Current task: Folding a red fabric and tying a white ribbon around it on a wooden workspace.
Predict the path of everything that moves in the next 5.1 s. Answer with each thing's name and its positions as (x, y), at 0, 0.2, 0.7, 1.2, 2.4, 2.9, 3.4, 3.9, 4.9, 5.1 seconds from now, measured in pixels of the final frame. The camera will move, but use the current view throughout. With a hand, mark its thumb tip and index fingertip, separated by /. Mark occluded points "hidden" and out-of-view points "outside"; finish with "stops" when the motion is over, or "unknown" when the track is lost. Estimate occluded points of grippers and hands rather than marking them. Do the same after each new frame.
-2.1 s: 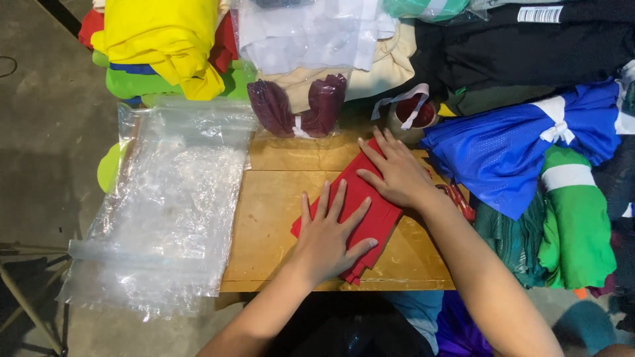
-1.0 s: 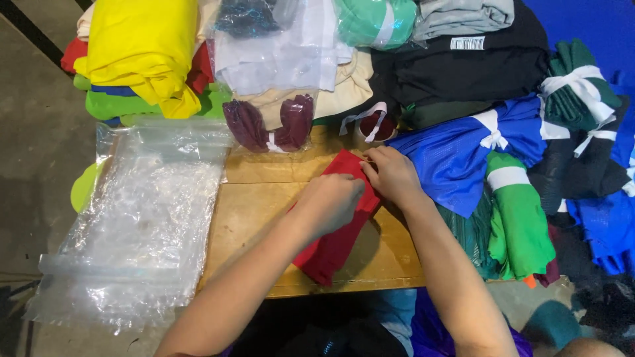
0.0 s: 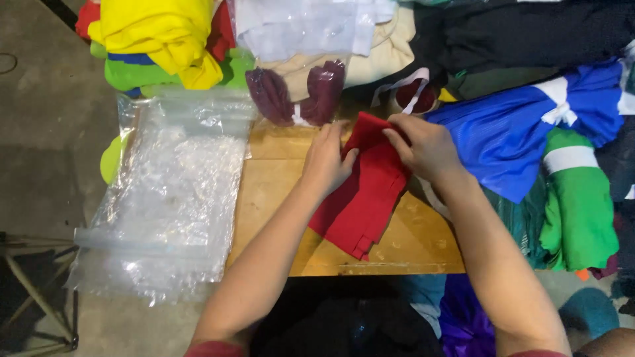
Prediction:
red fabric: (362, 188) (373, 185) (370, 187) (357, 180) (352, 202) (360, 200) (357, 197) (351, 193) stops
left hand: (354, 150)/(349, 124) (368, 168)/(371, 164) (357, 184)/(360, 175) (333, 209)/(334, 202) (320, 171)/(318, 158) (335, 204)/(320, 183) (333, 230)/(341, 223) (330, 230)/(336, 227) (334, 228)/(335, 223) (337, 234)/(339, 224)
right hand: (385, 130)/(386, 120) (385, 127)/(384, 118) (375, 149)/(372, 146) (350, 196)/(346, 197) (353, 168)/(364, 167) (367, 164)/(378, 167) (366, 158)/(370, 147) (363, 234)/(353, 211) (364, 224)/(358, 216) (368, 220)/(362, 217)

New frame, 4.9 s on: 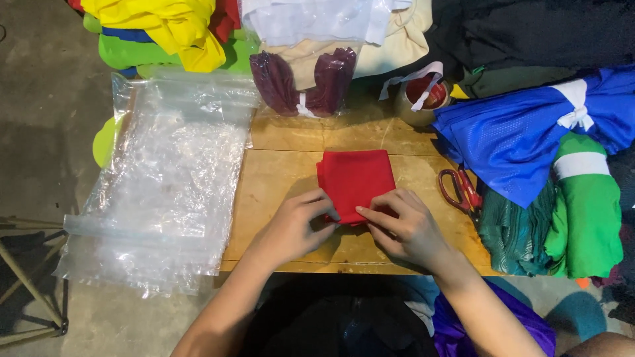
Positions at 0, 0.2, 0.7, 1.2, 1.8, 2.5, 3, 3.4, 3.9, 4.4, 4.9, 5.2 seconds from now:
left hand: (337, 225)/(337, 220) (339, 232)/(342, 222) (353, 222)/(353, 223) (353, 231)/(352, 222) (315, 184)/(324, 163) (319, 207)/(330, 193) (322, 210)/(317, 205) (322, 213)/(320, 210) (323, 209)/(322, 209) (381, 228)/(383, 206) (373, 225)/(375, 200) (374, 225)/(373, 199)
right hand: (368, 222)/(362, 214) (372, 219)/(365, 215) (379, 220)/(372, 215) (383, 206)/(383, 209) (348, 228)/(352, 208) (380, 220)/(373, 211) (380, 217)/(372, 205) (378, 216)/(371, 204) (378, 217)/(373, 205) (381, 231)/(380, 222) stops

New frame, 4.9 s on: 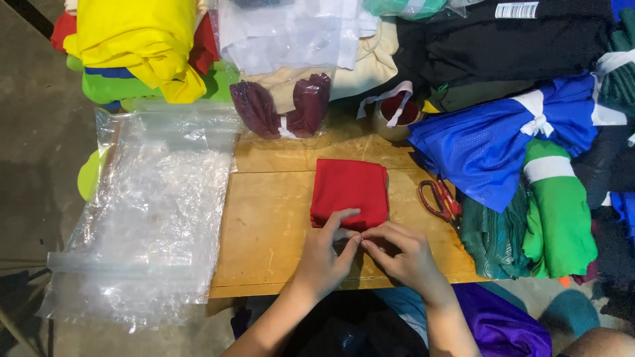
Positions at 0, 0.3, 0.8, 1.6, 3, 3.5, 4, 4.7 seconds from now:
red fabric: (350, 192) (350, 192) (352, 193) (352, 192) (357, 204) (355, 201) (357, 203) (348, 192)
left hand: (360, 237)/(360, 212) (361, 237)/(359, 212) (355, 251)/(361, 223) (347, 233)/(342, 206) (348, 252)/(345, 226) outside (312, 189)/(326, 176) (307, 164)/(320, 162)
right hand: (362, 243)/(363, 237) (365, 240)/(367, 236) (381, 231)/(375, 235) (399, 207)/(390, 178) (360, 161)/(366, 166) (366, 157)/(368, 158) (365, 160)/(370, 152) (366, 151)/(369, 146)

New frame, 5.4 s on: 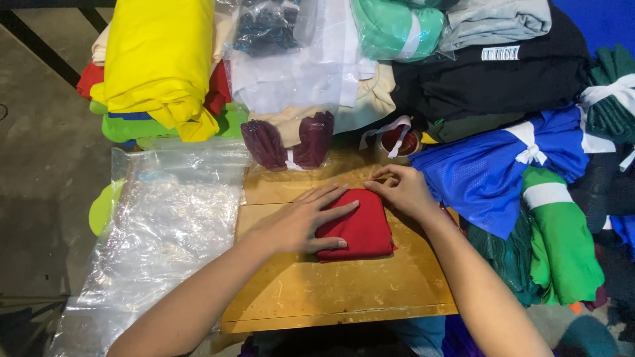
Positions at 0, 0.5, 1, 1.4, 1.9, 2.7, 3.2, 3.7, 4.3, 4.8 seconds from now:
red fabric: (355, 225) (354, 224) (352, 229) (352, 229) (353, 232) (345, 210) (347, 235) (344, 208) (342, 211) (339, 205)
left hand: (344, 245)/(354, 206) (342, 260)/(353, 206) (344, 261)/(347, 217) (333, 206)/(331, 186) (332, 212)/(331, 200) (329, 194)/(327, 187) (336, 207)/(339, 196) (328, 192)/(324, 182) (325, 199)/(317, 181) (320, 188)/(317, 182)
right hand: (370, 184)/(374, 177) (375, 171)/(378, 170) (336, 213)/(336, 176) (331, 226)/(332, 179) (341, 217)/(343, 198) (347, 195)/(353, 189) (350, 236)/(346, 224) (353, 201)/(349, 191) (348, 205)/(353, 178) (330, 225)/(328, 212)

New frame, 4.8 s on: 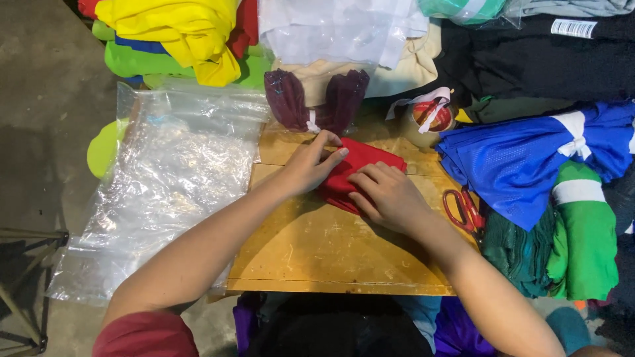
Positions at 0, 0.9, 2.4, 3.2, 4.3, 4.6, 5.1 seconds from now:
red fabric: (359, 174) (384, 153) (379, 191) stops
left hand: (343, 153)/(339, 147) (357, 205)/(355, 202) (360, 227)/(342, 231) (324, 117)/(303, 139) (476, 220)/(473, 220) (481, 211)/(508, 196) (424, 236)/(425, 221)
right hand: (349, 194)/(348, 180) (419, 103)/(414, 105) (248, 199)/(229, 178) (267, 201)/(272, 193) (507, 272)/(511, 252) (519, 251)/(542, 239) (500, 243)/(514, 224)

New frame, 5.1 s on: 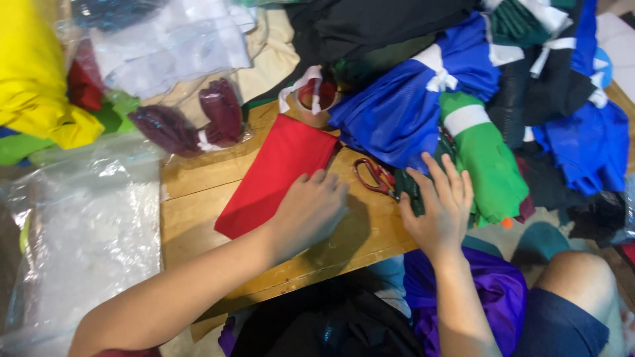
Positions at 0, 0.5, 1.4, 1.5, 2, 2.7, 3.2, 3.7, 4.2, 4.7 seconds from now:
white ribbon: (305, 84) (305, 84) (300, 166) (314, 201) (305, 200) (354, 222) (319, 191) (296, 194) (292, 219) (302, 232)
left hand: (341, 210)/(338, 195) (314, 188)/(303, 197) (312, 161)/(309, 159) (321, 200)/(326, 201) (278, 204)/(283, 209) (350, 214)/(372, 182) (305, 159)/(318, 144) (291, 178)/(292, 160) (294, 192)/(296, 167) (303, 192)/(314, 176)
right hand: (408, 191)/(410, 169) (403, 191)/(407, 172) (385, 199)/(391, 179) (350, 226)/(357, 189) (334, 193)/(328, 193) (351, 229)/(345, 219) (336, 219)/(332, 212) (315, 224)/(320, 207) (297, 212)/(294, 224) (306, 230)/(305, 226)

